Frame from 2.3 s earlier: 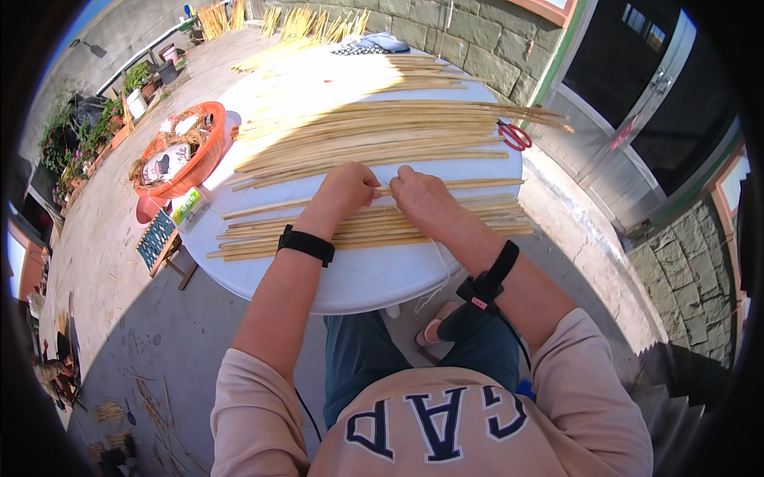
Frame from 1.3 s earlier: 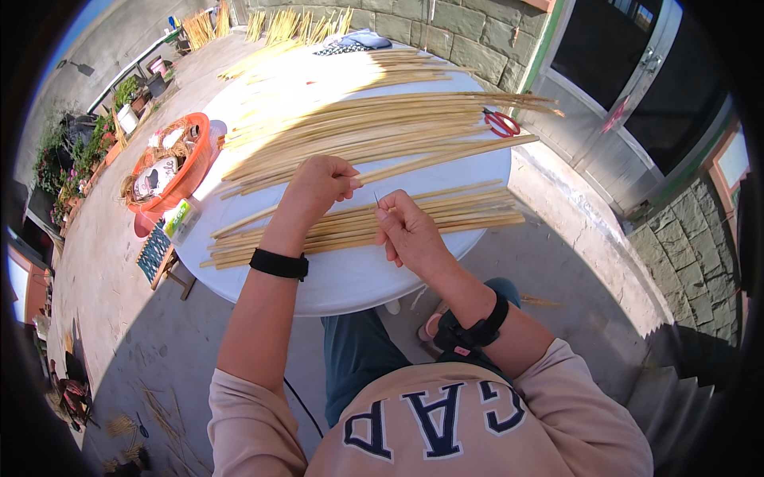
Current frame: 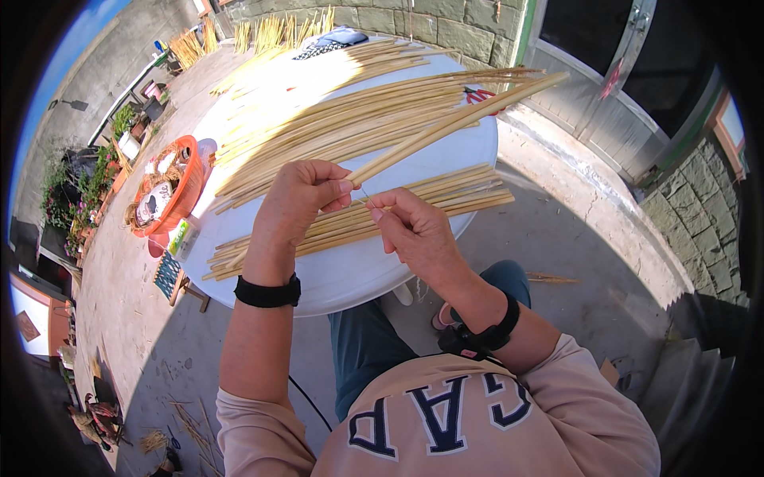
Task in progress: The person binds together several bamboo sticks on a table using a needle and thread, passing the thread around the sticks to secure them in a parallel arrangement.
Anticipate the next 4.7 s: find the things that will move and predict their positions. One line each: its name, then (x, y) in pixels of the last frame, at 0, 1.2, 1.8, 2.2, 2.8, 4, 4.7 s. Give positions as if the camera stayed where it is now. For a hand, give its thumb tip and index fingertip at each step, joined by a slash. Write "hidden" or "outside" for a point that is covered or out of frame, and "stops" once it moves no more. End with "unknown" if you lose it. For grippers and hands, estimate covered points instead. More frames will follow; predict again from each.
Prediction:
pair of bamboo sticks: (364, 174) (392, 199) (414, 210) (420, 209) (426, 222) (430, 214) (435, 238)
needle with white thread: (365, 197) (389, 214) (410, 226) (418, 226) (422, 235) (423, 231) (429, 245)
left hand: (349, 183)/(350, 182) (374, 209)/(372, 200) (392, 219)/(392, 204) (398, 221)/(397, 207) (407, 230)/(403, 220) (412, 227)/(403, 215) (424, 243)/(415, 235)
right hand: (373, 212)/(369, 210) (395, 226)/(386, 217) (413, 235)/(404, 230) (423, 239)/(411, 230) (427, 247)/(418, 238) (428, 241)/(420, 234) (428, 248)/(425, 237)

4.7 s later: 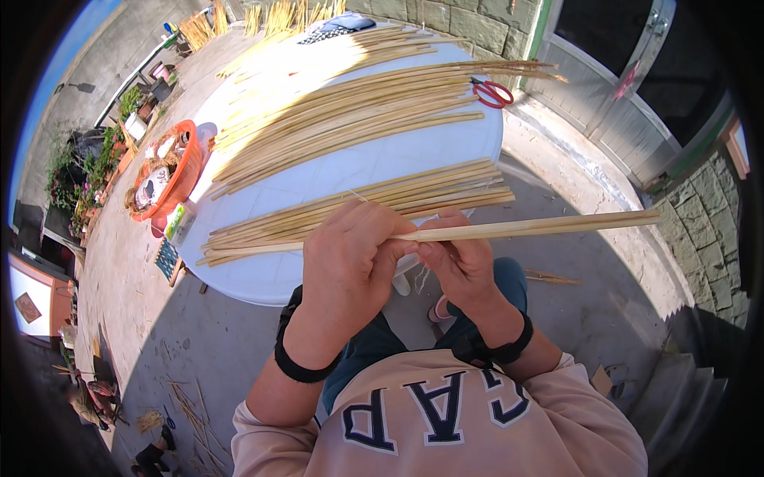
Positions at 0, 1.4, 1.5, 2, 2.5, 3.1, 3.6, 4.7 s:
pair of bamboo sticks: (424, 236) (419, 219) (418, 213) (414, 233) (416, 234) (416, 240) (420, 239) (411, 241)
needle with white thread: (418, 243) (406, 233) (405, 231) (408, 244) (410, 245) (411, 246) (413, 239) (421, 251)
left hand: (410, 242)/(401, 233) (394, 230)/(393, 225) (390, 227)/(387, 219) (392, 238)/(383, 234) (394, 242)/(387, 237) (398, 250)/(393, 243) (402, 247)/(398, 241) (404, 246)/(403, 244)
right hand: (417, 246)/(413, 234) (414, 245)/(408, 240) (412, 246)/(406, 241) (410, 254)/(405, 247) (417, 256)/(409, 253) (417, 260)/(412, 261) (425, 245)/(409, 242) (427, 231)/(409, 234)

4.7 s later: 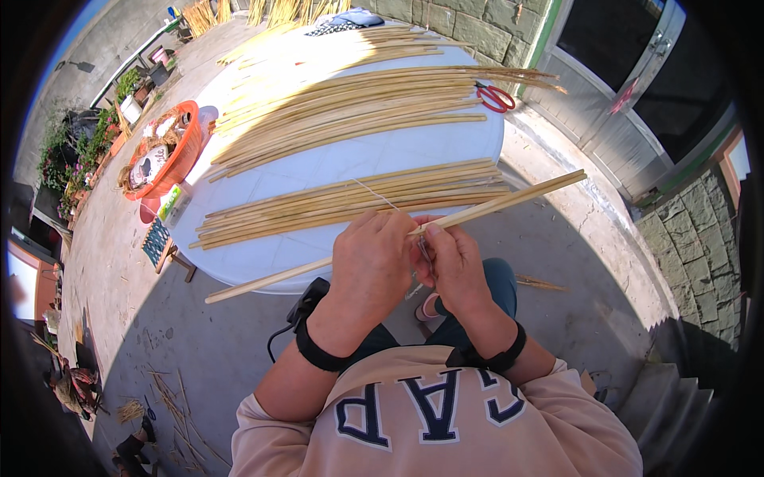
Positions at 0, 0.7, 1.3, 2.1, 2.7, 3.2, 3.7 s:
pair of bamboo sticks: (415, 231) (409, 240) (400, 228) (380, 208) (355, 156) (348, 146) (348, 151)
needle with white thread: (424, 242) (423, 234) (409, 215) (386, 194) (408, 81) (422, 9) (349, 135)
left hand: (408, 236)/(409, 233) (412, 241)/(409, 236) (403, 224)/(399, 222) (384, 203)/(378, 198) (348, 156)/(347, 150) (342, 146)/(340, 143) (341, 151)/(339, 145)
right hand: (431, 223)/(411, 225) (424, 243)/(429, 234) (411, 224)/(418, 216) (388, 201)/(402, 194) outside (430, 10)/(434, 10) (353, 129)/(360, 125)

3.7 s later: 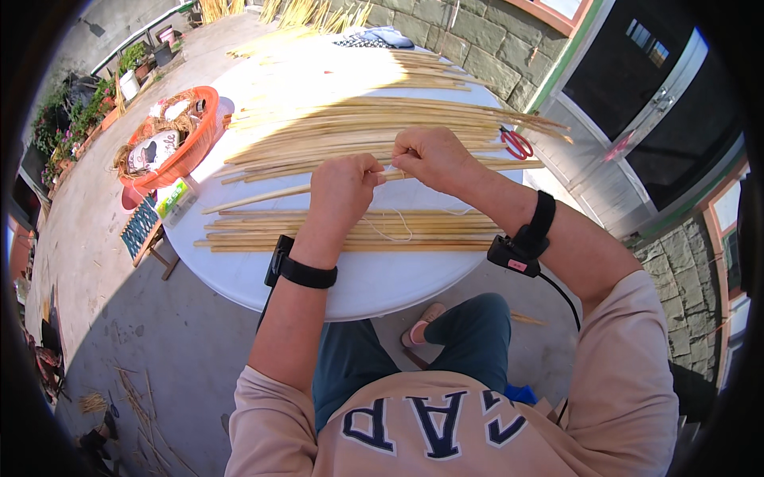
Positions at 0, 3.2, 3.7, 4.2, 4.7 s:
needle with white thread: (390, 162) hidden hidden hidden (524, 224)
left hand: (378, 176)/(376, 170) (412, 256)/(371, 201) (400, 254)/(365, 199) (401, 258)/(364, 204) (402, 274)/(367, 215)

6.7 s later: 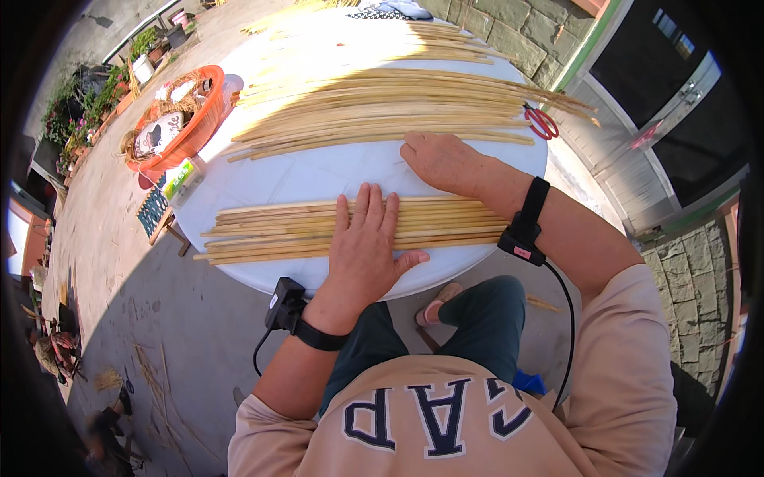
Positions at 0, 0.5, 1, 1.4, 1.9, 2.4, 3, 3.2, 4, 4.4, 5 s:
needle with white thread: (402, 144) (569, 28) (509, 8) (523, 115) (434, 211) (392, 191) (389, 186) (431, 131) (645, 185) (611, 188) (615, 198)
pair of bamboo sticks: hidden hidden hidden hidden hidden hidden hidden hidden (382, 134) (381, 134) (372, 117)
left hand: (427, 255)/(391, 193) (427, 257)/(390, 196) (426, 270)/(392, 197) (424, 261)/(385, 182) (393, 241)/(370, 194) (401, 245)/(374, 197) (403, 245)/(376, 197) (400, 246)/(371, 192) (367, 137)/(367, 130) (363, 144)/(361, 136) (344, 114)/(350, 110)
right hand: (420, 159)/(418, 154) (580, 40)/(574, 29) (515, 4)/outside (528, 116)/(528, 115) (441, 209)/(441, 203) (398, 191)/(399, 186) (396, 187)/(399, 180) (441, 146)/(445, 138) (632, 190)/(636, 186) (603, 196)/(606, 193) (608, 208)/(609, 205)

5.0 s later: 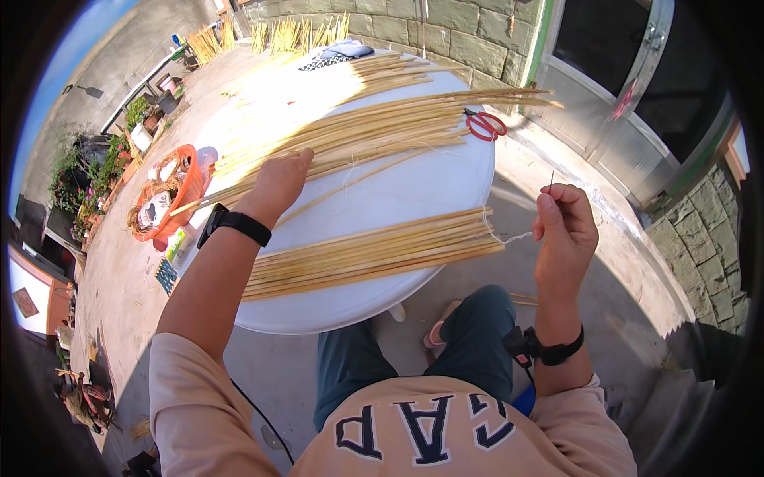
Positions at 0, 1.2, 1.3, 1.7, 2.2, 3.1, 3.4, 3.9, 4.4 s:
needle with white thread: (550, 182) (610, 126) (609, 118) (629, 120) (480, 174) (504, 193) (513, 187) (503, 188) (505, 188)
pair of bamboo sticks: (320, 166) (124, 149) (123, 164) (141, 107) (411, 201) (339, 241) (354, 234) (349, 245) (352, 238)
left hand: (294, 170)/(300, 165) (99, 153)/(98, 153) (95, 166)/(92, 168) (94, 200)/(92, 195) (282, 272)/(294, 252) (325, 258)/(337, 242) (337, 257)/(353, 232) (328, 255)/(334, 245) (344, 247)/(344, 243)
right hand: (544, 195)/(546, 192) (605, 127)/(603, 126) (608, 120)/(607, 121) (629, 121)/(630, 124) (468, 189)/(452, 174) (504, 197)/(495, 194) (515, 190)/(508, 188) (501, 193)/(498, 193) (507, 190)/(503, 193)

